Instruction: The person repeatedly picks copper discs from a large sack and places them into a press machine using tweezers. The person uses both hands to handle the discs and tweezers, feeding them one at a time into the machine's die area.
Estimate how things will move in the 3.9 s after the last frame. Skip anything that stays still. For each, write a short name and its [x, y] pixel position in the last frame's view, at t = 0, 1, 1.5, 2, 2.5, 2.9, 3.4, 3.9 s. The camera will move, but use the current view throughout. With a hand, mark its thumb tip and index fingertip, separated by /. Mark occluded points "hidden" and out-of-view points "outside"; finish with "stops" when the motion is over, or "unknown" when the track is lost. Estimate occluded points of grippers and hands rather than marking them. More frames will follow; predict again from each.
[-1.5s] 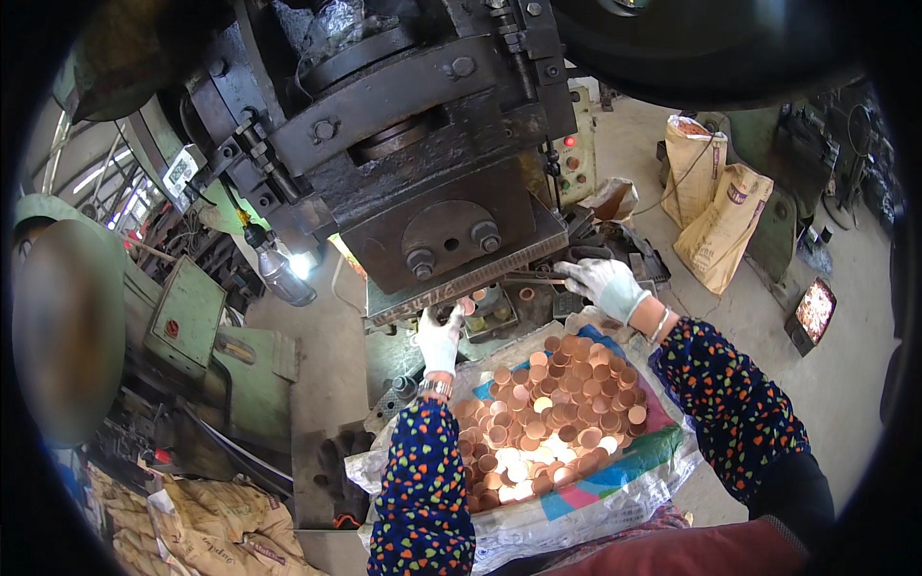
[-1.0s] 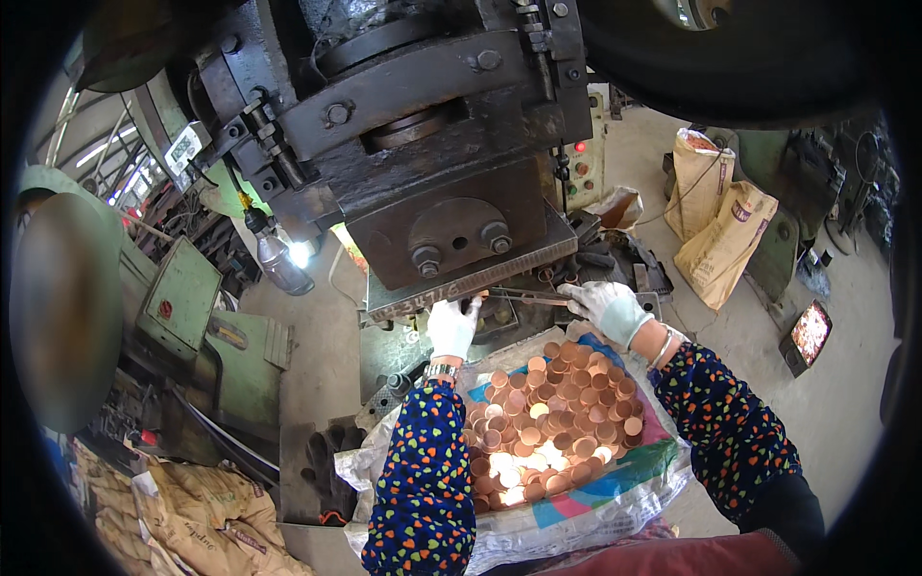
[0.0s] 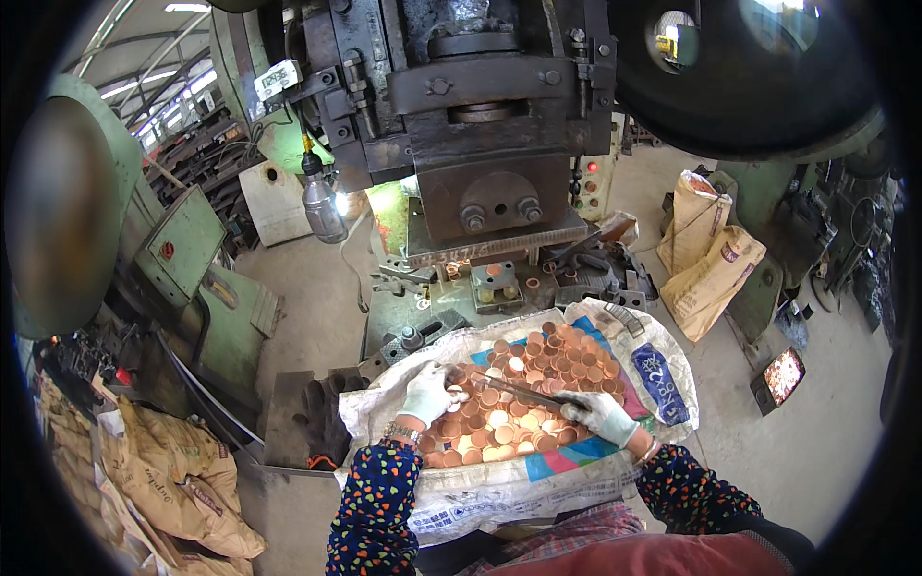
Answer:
long metal tweezers: [524, 392] [530, 383] [553, 281] [555, 259] [543, 282] [530, 306] [534, 385] [534, 383]
copper disc: [457, 396] hidden hidden [473, 294] [492, 274] [495, 270] [495, 270] hidden
left hand: [464, 393]/[456, 376] [456, 384]/[452, 377] [463, 361]/[458, 356] [466, 299]/[462, 295] [490, 275]/[476, 277] [479, 333]/[477, 324] [458, 404]/[450, 382] [451, 393]/[445, 384]
right hand: [569, 410]/[556, 395] [568, 406]/[560, 394] [590, 295]/[581, 284] [573, 266]/[569, 254] [578, 292]/[571, 281] [566, 312]/[560, 301] [578, 404]/[571, 393] [578, 403]/[572, 392]

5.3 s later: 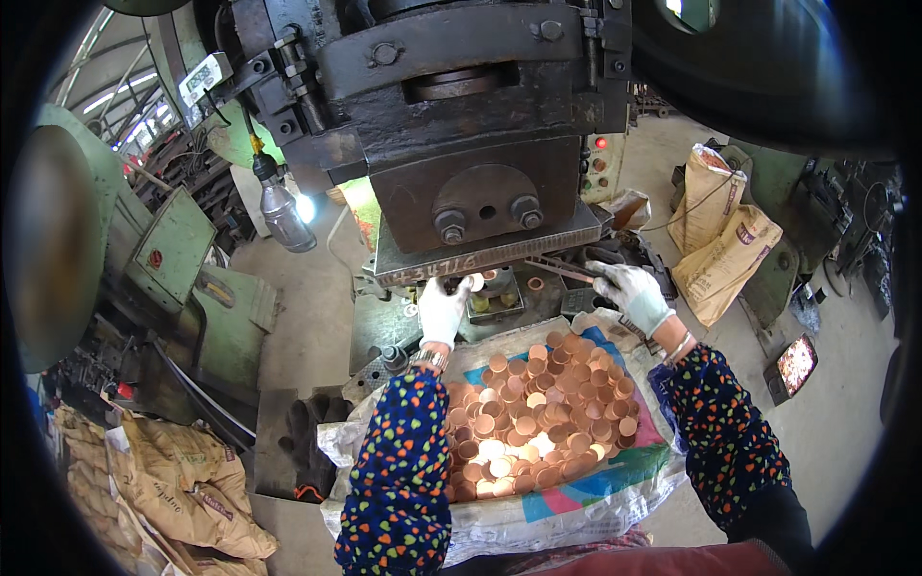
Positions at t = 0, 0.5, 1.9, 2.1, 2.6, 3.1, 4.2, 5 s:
long metal tweezers: [563, 269] [561, 263] [542, 409] [543, 408] [546, 402] [561, 284] [543, 285] [541, 422]
left hand: [467, 281]/[454, 282] [467, 275]/[457, 279] [448, 416]/[445, 390] [450, 413]/[444, 398] [446, 397]/[445, 389] [457, 377]/[458, 370] [486, 278]/[474, 277] [446, 406]/[440, 385]
right hand: [595, 284]/[591, 266] [580, 279]/[574, 260] [594, 430]/[588, 415] [592, 428]/[587, 413] [595, 424]/[590, 410] [609, 302]/[601, 286] [586, 301]/[579, 283] [593, 436]/[586, 420]

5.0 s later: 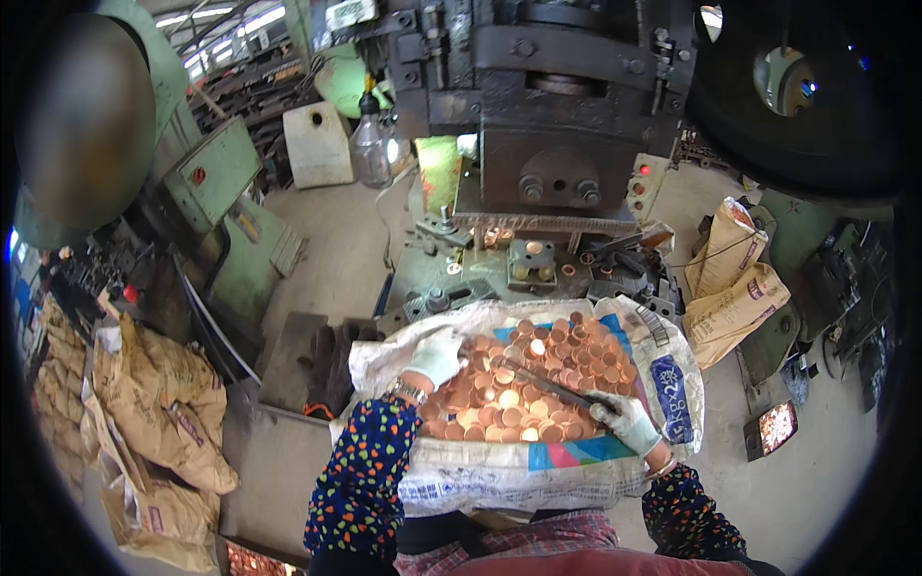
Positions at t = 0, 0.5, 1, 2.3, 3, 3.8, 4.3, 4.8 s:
long metal tweezers: [552, 387] [552, 382] [578, 363] [584, 268] [551, 326] [547, 382] [577, 362] [596, 269]
left hand: [465, 361]/[464, 342] [470, 372]/[467, 354] [476, 368]/[472, 355] [527, 253]/[510, 254] [481, 348]/[485, 330] [460, 359]/[452, 354] [455, 352]/[455, 342] [481, 318]/[475, 311]
right hand: [595, 408]/[590, 395] [596, 408]/[593, 392] [615, 389]/[613, 372] [621, 289]/[617, 274] [593, 347]/[586, 331] [587, 404]/[582, 391] [601, 397]/[595, 377] [633, 293]/[629, 280]

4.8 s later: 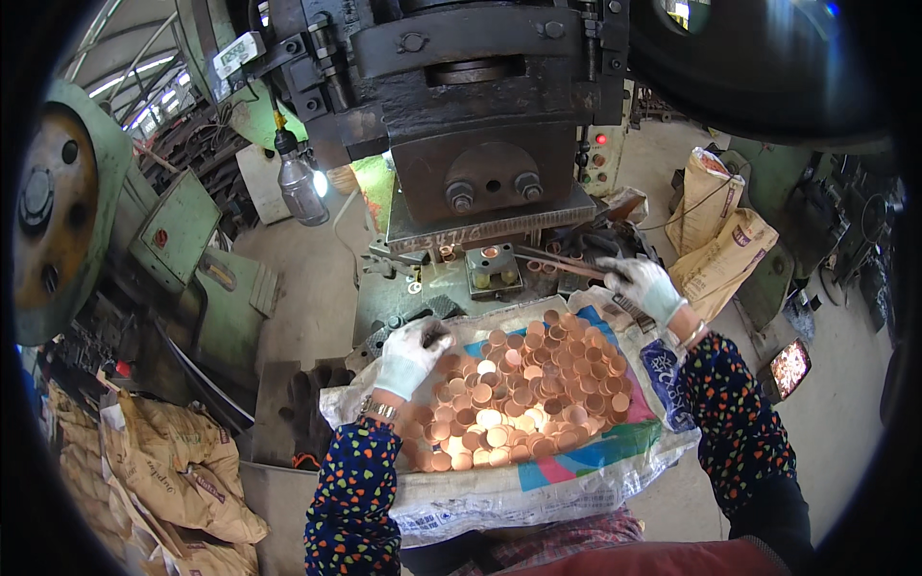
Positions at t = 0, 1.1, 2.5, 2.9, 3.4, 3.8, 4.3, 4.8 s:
long metal tweezers: [562, 262] [549, 258] [542, 387] [543, 389] [586, 293] [532, 245] [550, 253] [542, 257]
copper disc: hidden hidden hidden hidden hidden [448, 311] [488, 252] [494, 245]
left hand: [447, 338]/[441, 331] [485, 255]/[468, 261] [419, 424]/[406, 414] [414, 419]/[408, 407] [404, 399]/[400, 392] [439, 312]/[437, 307] [485, 251]/[466, 257] [489, 255]/[479, 252]
right hand: [607, 281]/[600, 266] [586, 269]/[579, 254] [586, 403]/[581, 390] [582, 402]/[579, 389] [616, 315]/[605, 302] [572, 253]/[567, 237] [591, 268]/[586, 254] [583, 271]/[578, 259]

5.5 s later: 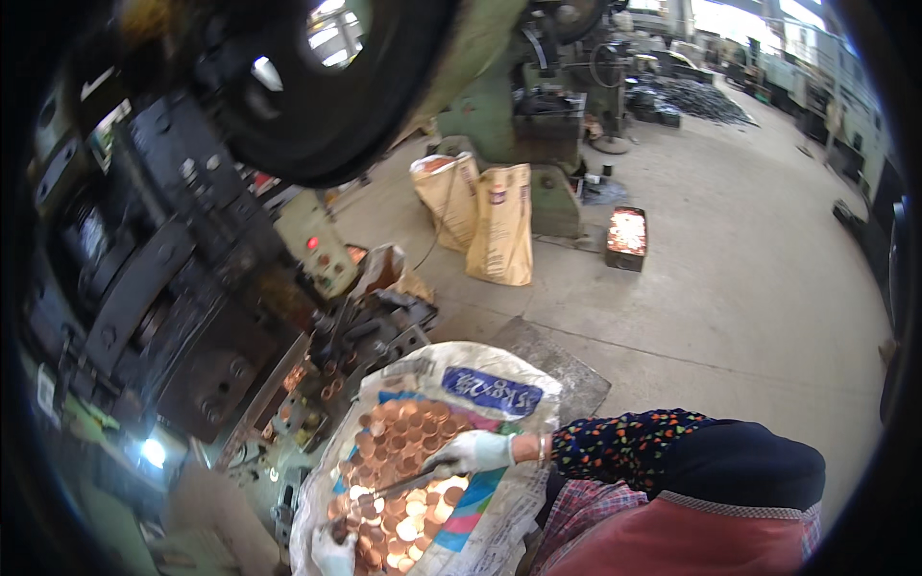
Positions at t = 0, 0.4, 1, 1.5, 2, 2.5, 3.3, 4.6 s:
long metal tweezers: [403, 485] [398, 498] [392, 496] [349, 420] [344, 393] [346, 417] [344, 418] [335, 414]
copper disc: hidden hidden hidden hidden [301, 463] [302, 441] stops
left hand: [353, 533]/[337, 528] [351, 541]/[346, 537] [358, 552]/[346, 546] outside/[379, 575] [296, 472]/[290, 470] [302, 436]/[294, 442] [357, 528]/[344, 518] [413, 558]/[385, 543]
right hand: [441, 477]/[429, 470] [442, 483]/[430, 477] [437, 479]/[423, 475] [397, 402]/[379, 392] [370, 384]/[356, 371] [387, 402]/[374, 389] [385, 405]/[378, 393] [369, 403]/[362, 391]

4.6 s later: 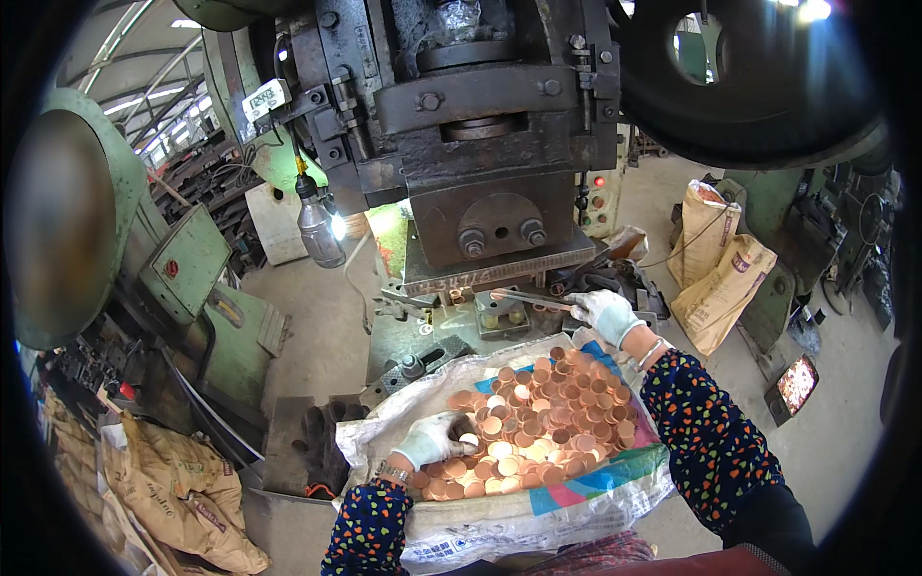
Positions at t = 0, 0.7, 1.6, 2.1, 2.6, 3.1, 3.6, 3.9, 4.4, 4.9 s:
long metal tweezers: [539, 300] [526, 430] [561, 405] [548, 292] [555, 290] [548, 301] [540, 302] [537, 302] [538, 299] [540, 362]
copper disc: [468, 442] hidden hidden [463, 344] [489, 300] [498, 293] stops
left hand: [474, 449]/[466, 422] [465, 428]/[464, 416] [463, 423]/[464, 413] [453, 343]/[453, 340] [482, 296]/[467, 299] [493, 301]/[481, 299] [480, 437]/[478, 412] stops
right hand: [572, 309]/[571, 301] [582, 446]/[571, 432] [605, 427]/[592, 407] [586, 301]/[580, 287] [589, 299]/[583, 286] [584, 313]/[579, 300] [574, 314]/[572, 303] [567, 312]/[566, 300] [573, 312]/[571, 301] [572, 377]/[566, 361]

